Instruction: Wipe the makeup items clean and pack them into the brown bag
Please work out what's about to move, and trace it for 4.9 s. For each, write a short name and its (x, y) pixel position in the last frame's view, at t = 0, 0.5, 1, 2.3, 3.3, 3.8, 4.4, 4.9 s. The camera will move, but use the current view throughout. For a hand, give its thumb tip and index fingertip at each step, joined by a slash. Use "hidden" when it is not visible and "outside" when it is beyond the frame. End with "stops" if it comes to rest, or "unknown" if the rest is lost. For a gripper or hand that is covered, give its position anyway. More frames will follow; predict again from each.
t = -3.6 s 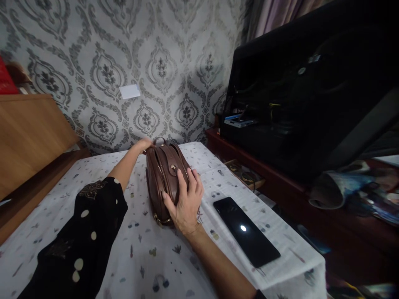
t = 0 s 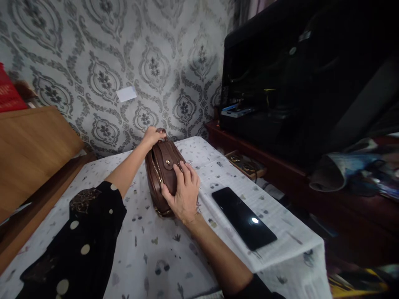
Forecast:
left hand: (167, 136)/(163, 137) (158, 141)/(155, 141) unknown

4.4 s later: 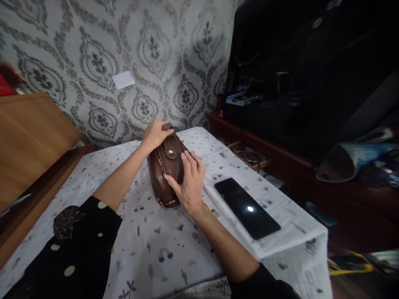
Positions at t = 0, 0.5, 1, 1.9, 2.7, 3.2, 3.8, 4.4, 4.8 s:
left hand: (172, 131)/(169, 134) (173, 130)/(164, 135) (152, 137)/(147, 142) (172, 137)/(170, 139) (171, 139)/(170, 138) (155, 139)/(153, 143) (172, 141)/(173, 135) (175, 131)/(172, 137) (174, 147)/(174, 141)
right hand: (164, 173)/(180, 153) (166, 172)/(179, 156) (166, 172)/(180, 153) (177, 171)/(181, 158) (176, 171)/(180, 158) (171, 175)/(184, 156) (181, 174)/(187, 166) (181, 175)/(181, 171) (183, 173)/(183, 169)

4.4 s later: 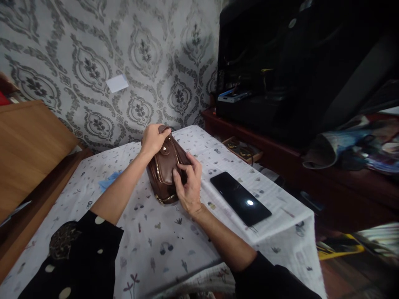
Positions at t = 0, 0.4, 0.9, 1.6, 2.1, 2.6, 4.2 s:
left hand: (169, 130)/(167, 136) (169, 145)/(169, 140) (168, 147)/(171, 142) (168, 148)/(171, 142) (175, 151)/(171, 140) (176, 154)/(172, 141) (170, 132)/(164, 138)
right hand: (177, 171)/(177, 167) (179, 169)/(179, 165) (188, 161)/(189, 154) (179, 164)/(188, 153) (177, 163)/(187, 153) (185, 160)/(186, 154) (176, 168)/(189, 156)

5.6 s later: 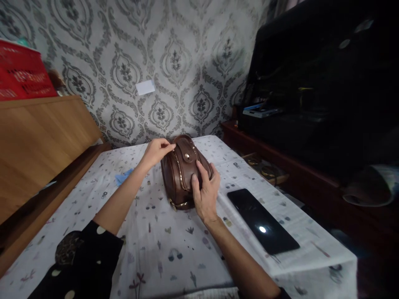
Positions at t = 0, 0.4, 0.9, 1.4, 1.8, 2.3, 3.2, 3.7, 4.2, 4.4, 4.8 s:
left hand: (175, 146)/(172, 150) (178, 145)/(174, 151) (177, 166)/(176, 152) (176, 164)/(177, 151) (191, 149)/(191, 145) unknown
right hand: (196, 176)/(197, 162) (196, 176)/(197, 162) (183, 179)/(197, 162) (184, 178)/(197, 162) (183, 178)/(197, 162) (183, 177)/(196, 163) (184, 180)/(197, 163) (187, 180)/(204, 162) (193, 179)/(207, 163) (194, 179)/(198, 165) (193, 178)/(198, 164)

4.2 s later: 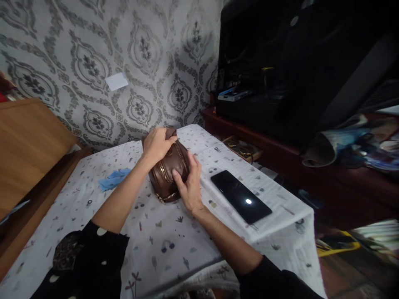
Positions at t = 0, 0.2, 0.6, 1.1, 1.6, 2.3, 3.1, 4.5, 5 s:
left hand: (174, 137)/(170, 142) (174, 136)/(169, 140) (177, 139)/(172, 141) (162, 144)/(158, 146) (156, 148)/(148, 154) (176, 146)/(175, 145) (168, 147)/(167, 146) (178, 145)/(175, 148) (179, 144)/(175, 148)
right hand: (175, 170)/(187, 153) (176, 170)/(178, 156) (175, 169)/(178, 155) (178, 173)/(194, 158) (177, 173)/(193, 158) (178, 174)/(192, 157) (175, 175)/(192, 157) (184, 170)/(191, 156) unknown

